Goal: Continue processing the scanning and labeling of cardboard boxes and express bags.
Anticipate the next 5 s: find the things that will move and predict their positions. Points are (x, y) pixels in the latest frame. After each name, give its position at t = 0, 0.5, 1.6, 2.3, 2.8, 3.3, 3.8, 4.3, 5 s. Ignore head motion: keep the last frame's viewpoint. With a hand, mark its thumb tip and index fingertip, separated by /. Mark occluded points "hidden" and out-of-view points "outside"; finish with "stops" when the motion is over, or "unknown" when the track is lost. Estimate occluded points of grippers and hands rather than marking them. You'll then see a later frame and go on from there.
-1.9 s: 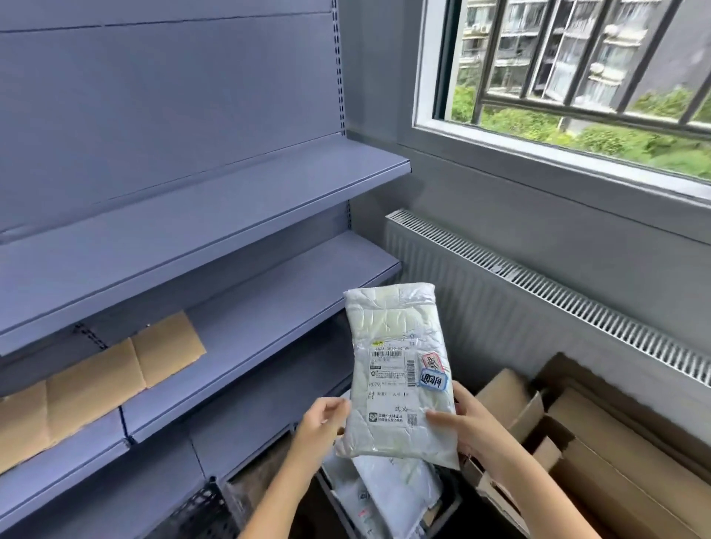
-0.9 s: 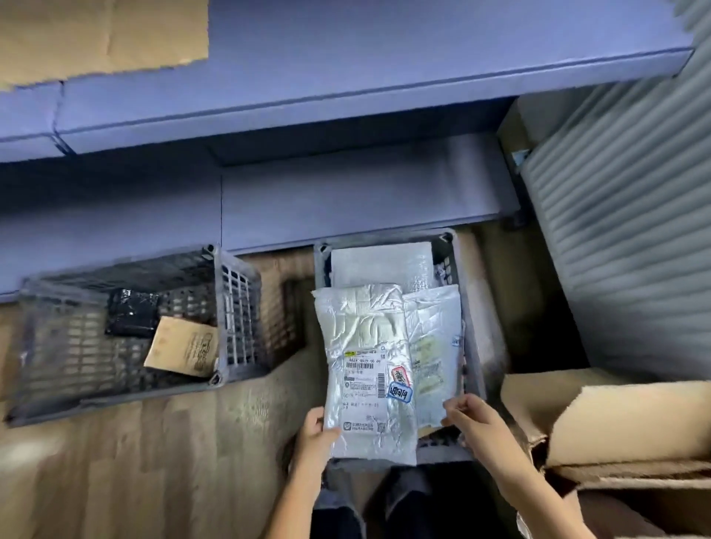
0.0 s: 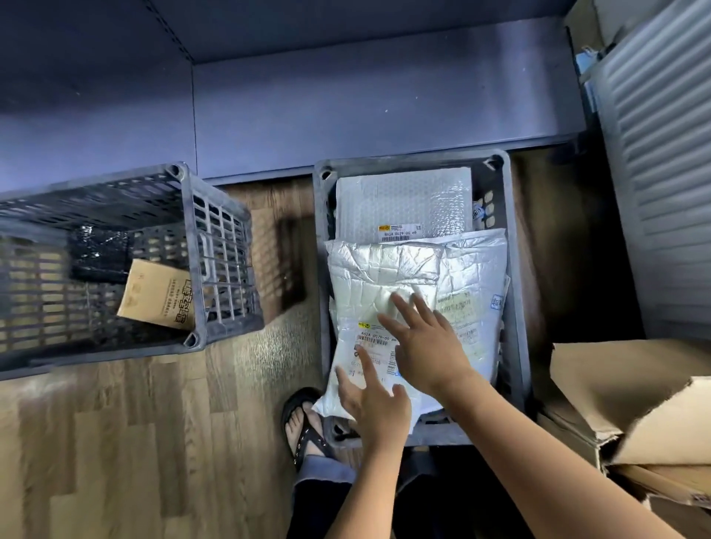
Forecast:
silver padded mailer bag: (380, 328) (379, 316) (403, 314) (403, 314) hidden hidden hidden hidden hidden
small brown cardboard box: (159, 295) (159, 295) (159, 295) (159, 295) (159, 295) (159, 295) (151, 309) (43, 283) hidden
left hand: (392, 383)/(357, 343) (377, 371)/(355, 326) outside outside outside (66, 309)/(77, 307) (108, 318)/(118, 307) outside unknown
right hand: (402, 340)/(376, 303) (397, 326)/(368, 291) outside outside outside/(13, 244) (114, 328)/(124, 268) (151, 305)/(160, 268) (51, 271)/(41, 247) unknown

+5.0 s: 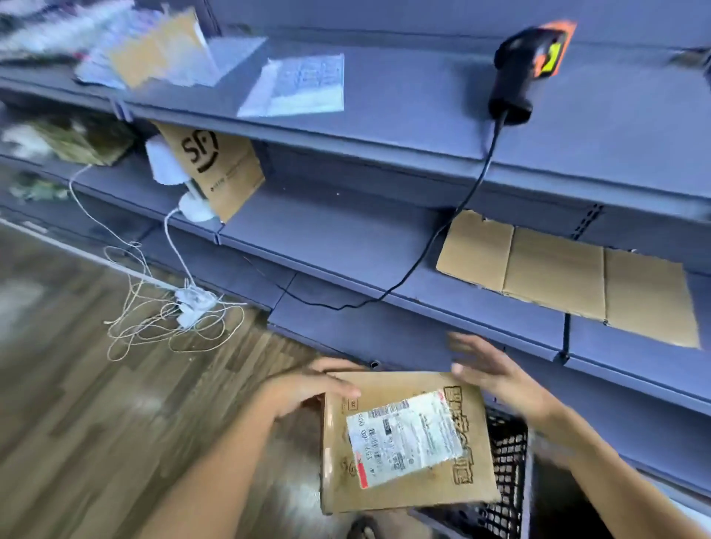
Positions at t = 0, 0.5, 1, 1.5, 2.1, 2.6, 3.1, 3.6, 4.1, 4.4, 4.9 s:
small brown cardboard box: (407, 440) (467, 255) (453, 143) (384, 13) outside (442, 8) (446, 8) outside stops
black and orange barcode scanner: (524, 67) (524, 67) (524, 67) (524, 67) (521, 46) (544, 57) outside outside outside (531, 21) (521, 45)
left hand: (366, 404)/(368, 371) (339, 162)/(357, 168) (410, 265)/(390, 227) (344, 102)/(342, 90) (358, 52)/(370, 48) (389, 40)/(398, 48) (397, 55)/(401, 47) (396, 48)/(405, 41) (394, 42)/(404, 39) (394, 53)/(402, 36) (393, 49)/(402, 42)
right hand: (451, 371)/(441, 339) (536, 239)/(515, 225) (564, 134)/(516, 143) (560, 81)/(551, 76) (478, 48)/(487, 37) (501, 61)/(521, 64) outside outside outside (505, 60)/(509, 49) (487, 76)/(543, 46)

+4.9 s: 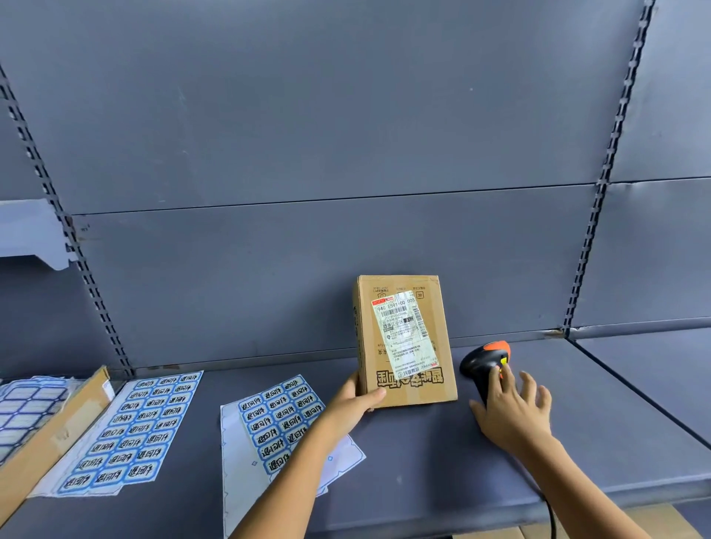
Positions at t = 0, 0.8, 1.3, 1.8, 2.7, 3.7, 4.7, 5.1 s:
small brown cardboard box: (404, 340) (420, 406) (412, 413) (412, 413) (412, 413) (412, 413) (412, 413) (407, 396)
small blue-bordered sticker: hidden hidden hidden (293, 455) (261, 449) (313, 418) (426, 388) (453, 378)
left hand: (385, 391)/(381, 376) (305, 462)/(301, 424) (298, 465)/(296, 446) (287, 465)/(281, 473) (253, 439)/(256, 449) (286, 449)/(279, 471) (315, 418)/(323, 416) (421, 427)/(409, 410)
right hand: (471, 395)/(496, 364) (454, 393)/(459, 391) (308, 529)/(296, 493) (301, 482)/(292, 484) (304, 467)/(298, 466) (325, 424)/(324, 433) (437, 379)/(433, 392) (468, 372)/(462, 385)

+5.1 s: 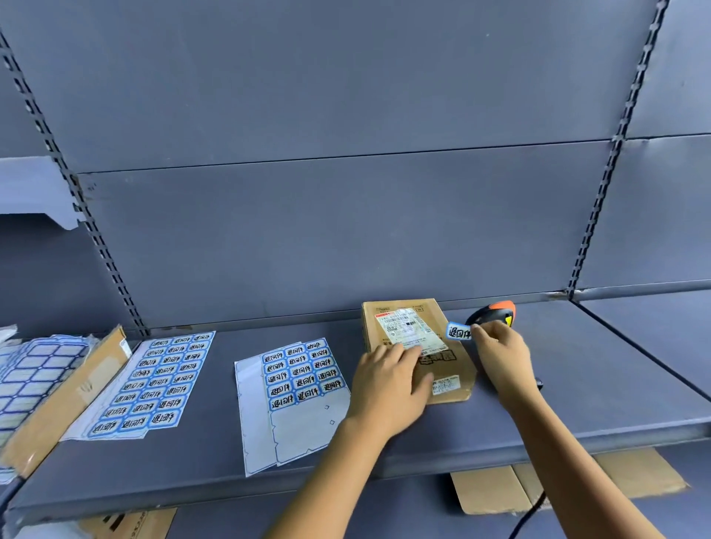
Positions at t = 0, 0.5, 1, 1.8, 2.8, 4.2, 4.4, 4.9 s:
small brown cardboard box: (417, 347) (414, 343) (411, 343) (441, 345) hidden hidden hidden outside
small blue-bordered sticker: (460, 332) (448, 353) (449, 351) (490, 365) hidden hidden hidden hidden
left hand: (429, 376)/(417, 363) (444, 370)/(438, 357) (446, 372)/(428, 336) (384, 370)/(373, 335) unknown
right hand: (475, 327)/(469, 339) (456, 347)/(461, 353) (447, 351)/(441, 343) (486, 380)/(483, 343) unknown

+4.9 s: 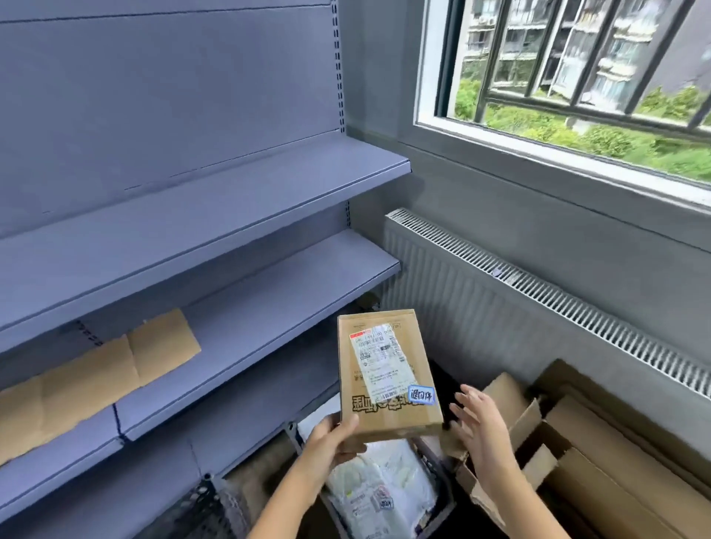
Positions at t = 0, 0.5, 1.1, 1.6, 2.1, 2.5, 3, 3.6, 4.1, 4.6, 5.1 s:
small brown cardboard box: (388, 373) (345, 427) (381, 448) (396, 452) (394, 454) (392, 453) (392, 453) hidden hidden hidden hidden
small blue-bordered sticker: (421, 395) (387, 423) (408, 448) (417, 454) (414, 457) (413, 458) hidden hidden hidden hidden hidden
left hand: (367, 420)/(362, 418) (358, 485)/(327, 498) (390, 487)/(377, 483) (398, 481)/(392, 498) (386, 509)/(376, 489) (376, 516)/(365, 502) outside outside outside outside outside
right hand: (466, 395)/(458, 386) (425, 392)/(420, 390) (412, 457)/(419, 463) (406, 474)/(403, 471) (402, 483)/(392, 465) (392, 478)/(388, 470) outside/(271, 538) outside outside outside outside

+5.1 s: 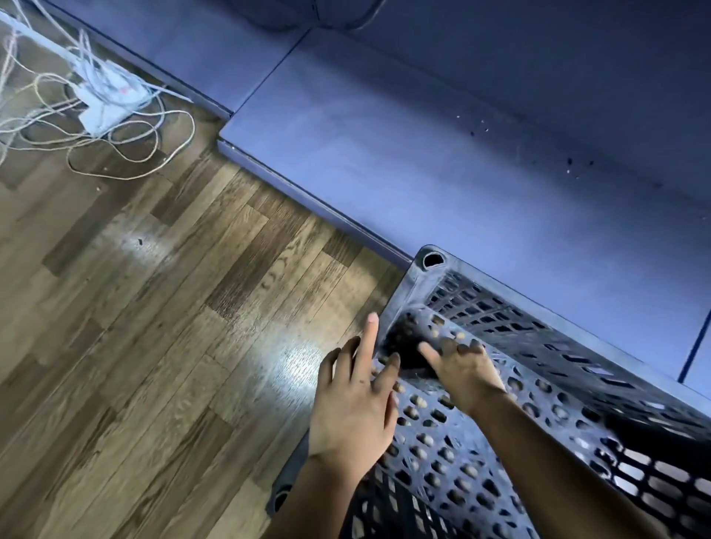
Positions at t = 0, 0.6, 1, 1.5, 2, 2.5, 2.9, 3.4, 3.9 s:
black bubble mailer bag: (413, 349) outside hidden hidden hidden hidden hidden hidden hidden

